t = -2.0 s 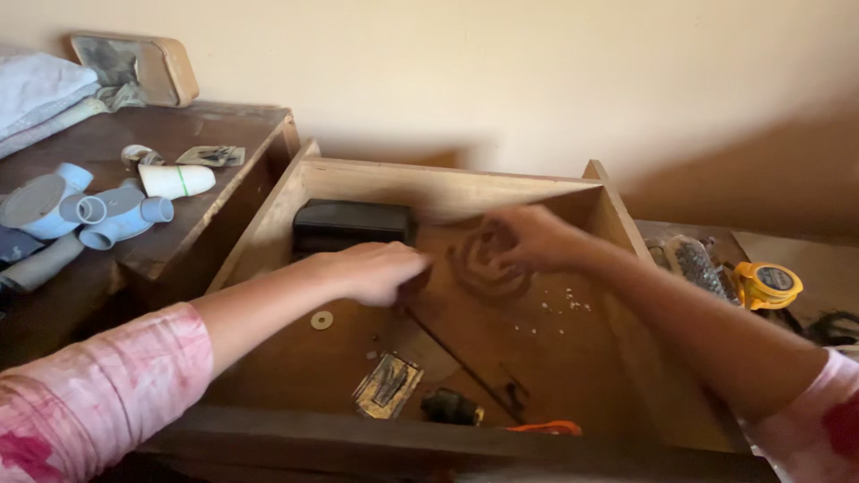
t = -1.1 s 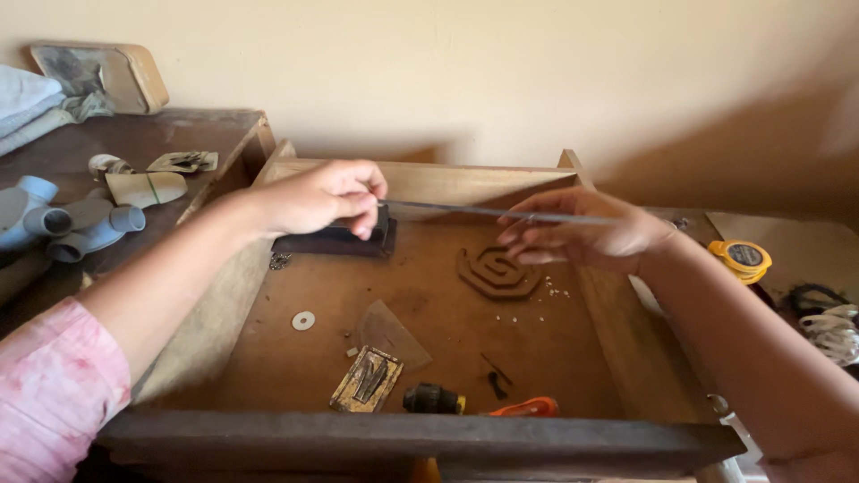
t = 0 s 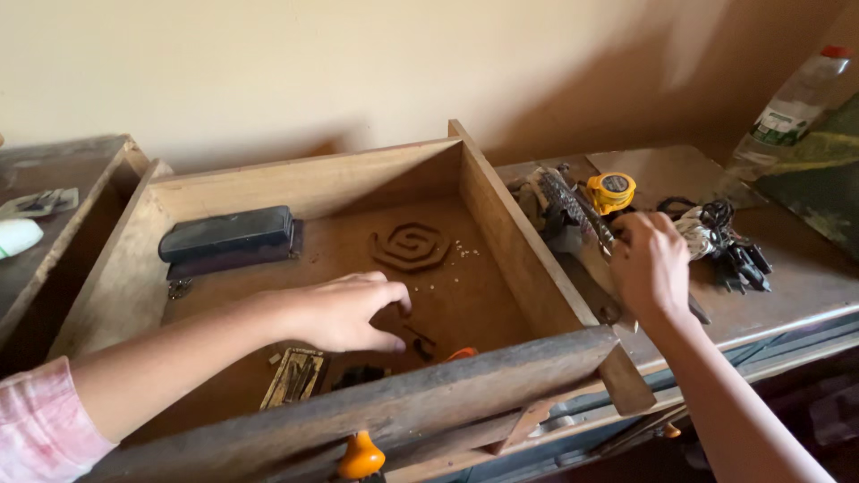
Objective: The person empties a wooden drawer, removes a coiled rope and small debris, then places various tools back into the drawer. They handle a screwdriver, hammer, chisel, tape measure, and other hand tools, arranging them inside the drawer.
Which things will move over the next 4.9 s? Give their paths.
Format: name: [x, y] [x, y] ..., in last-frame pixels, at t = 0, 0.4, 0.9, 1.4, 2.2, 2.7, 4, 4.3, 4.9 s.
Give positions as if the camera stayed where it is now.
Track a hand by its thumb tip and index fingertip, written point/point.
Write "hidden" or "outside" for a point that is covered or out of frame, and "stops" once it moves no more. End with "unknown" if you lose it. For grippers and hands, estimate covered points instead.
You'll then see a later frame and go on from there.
thin pointed metal file: [593, 221] [609, 243] [599, 229] [582, 206] [582, 206] [582, 206] hidden hidden hidden
black rectangular case with dark pouch: [228, 239] [228, 239] [235, 232] [234, 229] [376, 227] [399, 250] [716, 232] [697, 230] [662, 219]
left hand: [396, 348]/[400, 309] [386, 357]/[390, 317] [284, 268]/[271, 210] [255, 247]/[251, 217] [328, 234]/[303, 162] [356, 193]/[412, 214] [485, 227]/[467, 242] [499, 214]/[478, 232] [378, 277]/[390, 228]
right hand: [624, 244]/[621, 224] [630, 255]/[624, 239] [484, 170]/[484, 156] [376, 221]/[374, 209] [381, 218]/[370, 221] [378, 271]/[368, 258] [733, 239]/[733, 227] [698, 233]/[739, 223] [418, 226]/[419, 207]

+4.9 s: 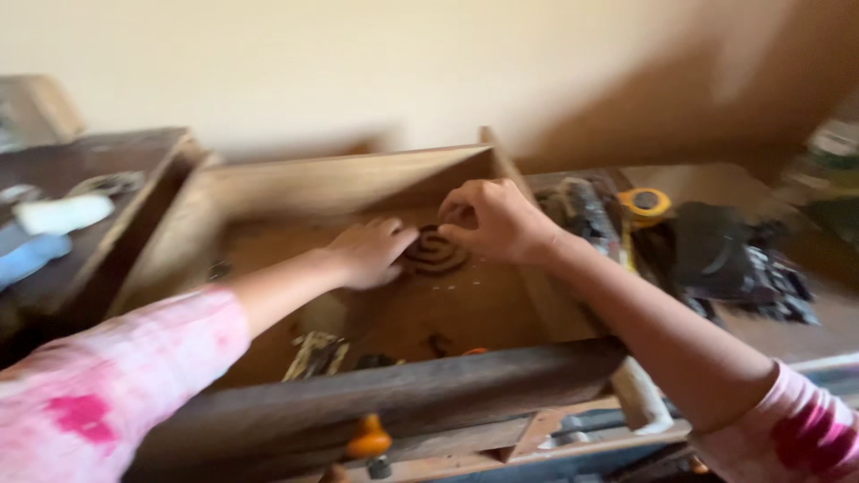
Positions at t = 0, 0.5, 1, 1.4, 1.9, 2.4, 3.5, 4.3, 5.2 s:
brown spiral mosquito coil: [434, 250] [355, 243] [298, 297] [304, 290] [335, 301] [333, 295] [316, 299] [312, 290] [268, 342]
small clear box of metal bits: [317, 357] [317, 357] [300, 367] [317, 288] stops
black bulb socket adapter: [376, 361] [376, 361] [376, 361] [376, 361] [376, 361] [376, 361] [376, 361] [376, 361] [358, 264]
orange-handled screwdriver: [476, 352] [476, 352] [476, 352] [476, 352] [423, 377] hidden [400, 300] hidden [397, 251]
green pen: hidden hidden hidden hidden hidden hidden [508, 355] [399, 236] [407, 254]
short yellow and black pencil: hidden hidden hidden hidden hidden [359, 337] [365, 357] stops
clear plastic protractor: [321, 322] [321, 322] [312, 330] [305, 337] [312, 325] stops
left hand: [402, 278]/[417, 231] [307, 226]/[315, 186] [262, 257]/[277, 247] [257, 260]/[270, 248] [290, 280]/[308, 266] [285, 278]/[305, 260] [299, 281]/[297, 261] [318, 331]/[319, 244] [341, 280]/[347, 246]
right hand: [443, 231]/[445, 213] [420, 371]/[383, 343] [369, 377]/[315, 392] [383, 387]/[336, 396] [408, 398]/[389, 399] [404, 345]/[382, 342] [440, 382]/[419, 361] [388, 313]/[358, 302] [386, 254]/[382, 255]

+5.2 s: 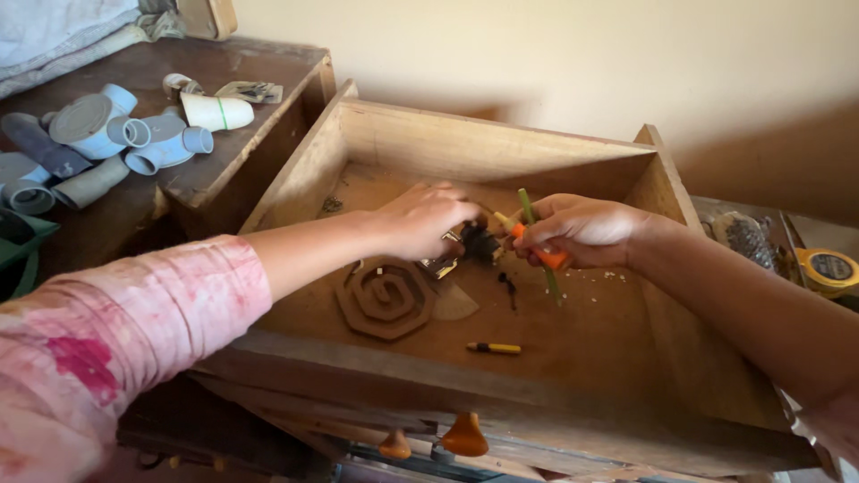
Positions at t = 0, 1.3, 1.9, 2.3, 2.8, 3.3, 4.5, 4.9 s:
small clear box of metal bits: [442, 258] [444, 261] [471, 204] [396, 168] [311, 86] [254, 73] [264, 86] [264, 86]
black bulb socket adapter: [479, 241] [490, 246] [556, 207] [463, 154] [362, 95] [289, 72] [336, 81] [377, 149]
orange-handled screwdriver: [528, 240] [508, 231] [584, 213] [493, 154] [390, 85] [317, 62] [379, 88] [433, 152]
green pen: [540, 247] hidden [573, 238] [482, 182] [385, 131] [317, 106] [368, 112] [424, 184]
left hand: [455, 252]/[469, 219] [451, 272]/[436, 234] [474, 220]/[464, 175] [395, 182]/[407, 148] [326, 178]/[322, 166] [370, 272]/[370, 263] [361, 215]/[361, 207] [357, 152]/[346, 141]
right hand: [516, 240]/[510, 240] [487, 269]/[487, 238] [533, 200]/[528, 203] [443, 150]/[442, 150] [344, 79]/[348, 80] [272, 58]/[281, 61] [338, 68]/[333, 81] [394, 147]/[383, 147]

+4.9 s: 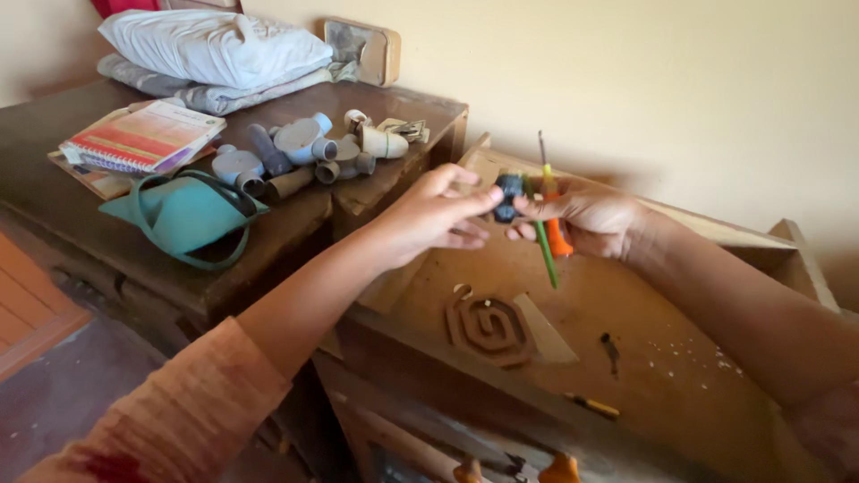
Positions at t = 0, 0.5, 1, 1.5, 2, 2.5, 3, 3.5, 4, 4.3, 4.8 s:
black bulb socket adapter: [509, 197] [610, 233] outside outside outside [805, 309] [392, 132] [229, 110] [240, 129] [234, 139] [234, 139]
orange-handled screwdriver: [552, 208] [699, 253] outside outside outside outside [646, 261] [533, 226] [554, 234] [587, 240] [743, 286]
green pen: [541, 233] [680, 282] outside outside outside outside [642, 292] [540, 253] [552, 259] [564, 257] [674, 279]
left hand: [491, 197]/[478, 187] [593, 242]/[600, 232] [857, 330]/[853, 301] [858, 370]/outside [839, 373]/[833, 377] [814, 270]/[809, 293] [401, 147]/[390, 126] [246, 114]/[211, 100] [258, 145]/[211, 129] [510, 139]/[498, 140] [668, 229]/[663, 228]
right hand: [520, 198]/[506, 197] [647, 229]/[618, 226] outside outside outside [829, 304]/[847, 307] [592, 254]/[603, 263] [497, 222]/[502, 224] [527, 221]/[512, 225] [556, 228]/[540, 220] [692, 266]/[662, 253]

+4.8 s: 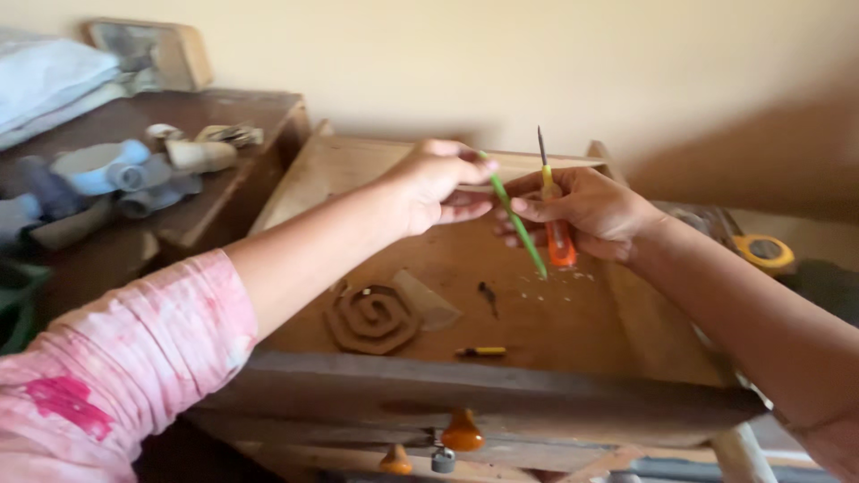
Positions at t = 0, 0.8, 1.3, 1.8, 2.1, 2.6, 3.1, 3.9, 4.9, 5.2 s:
brown spiral mosquito coil: [372, 318] [372, 318] [372, 318] [372, 318] [372, 318] [372, 318] [365, 329] [367, 236] [387, 210] [394, 213]
orange-handled screwdriver: [553, 211] [775, 293] [756, 280] [725, 261] stops
green pen: [514, 217] [678, 240] stops
short yellow and black pencil: [482, 352] [482, 352] [482, 352] [482, 352] [482, 352] [482, 352] [442, 294] hidden hidden [503, 211]
clear plastic protractor: [425, 301] [425, 301] [425, 301] [425, 301] [425, 301] [425, 301] [425, 301] [407, 318] [451, 268] [451, 191]
left hand: [494, 173]/[492, 174] [557, 259]/[543, 266] [532, 278]/[517, 270] [475, 356]/[488, 321] [456, 327]/[472, 317] [396, 367]/[418, 306] [361, 319]/[360, 266] [374, 230]/[376, 219] [372, 190]/[379, 186] [380, 182]/[390, 188]
right hand: [519, 202]/[498, 197] [717, 272]/[722, 264] [732, 273]/[728, 254] [718, 264]/[731, 249] [609, 212]/[622, 185] [516, 386]/[473, 332] [463, 329]/[452, 315] [424, 331]/[429, 303] [465, 288]/[467, 261] [456, 191]/[456, 186]

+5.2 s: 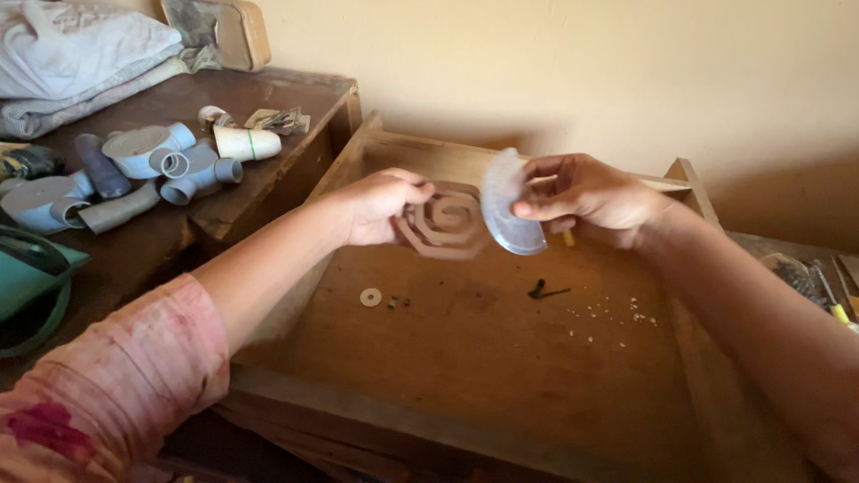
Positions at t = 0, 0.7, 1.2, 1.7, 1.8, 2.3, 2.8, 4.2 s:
brown spiral mosquito coil: [444, 220] [423, 206] [396, 191] [387, 190] [389, 171] [371, 159] [315, 282] [295, 242]
clear plastic protractor: [510, 204] [435, 218] [392, 201] [385, 201] [390, 182] [367, 169] [318, 277] [296, 256]
white round washer: [370, 297] [370, 297] [370, 297] [387, 297] [385, 294] [406, 265] hidden hidden
left hand: [434, 185]/[443, 192] [429, 201]/[432, 188] [401, 188]/[394, 168] [390, 183]/[382, 160] [388, 161]/[374, 131] [374, 150]/[376, 111] [316, 275]/[320, 249] [304, 231]/[277, 216]
right hand: [518, 209]/[517, 200] [513, 298]/[511, 277] [467, 281]/[463, 256] [405, 296]/[379, 297] [399, 294]/[378, 292] [403, 269]/[404, 262] [359, 230]/[355, 217] [367, 286]/[368, 273]

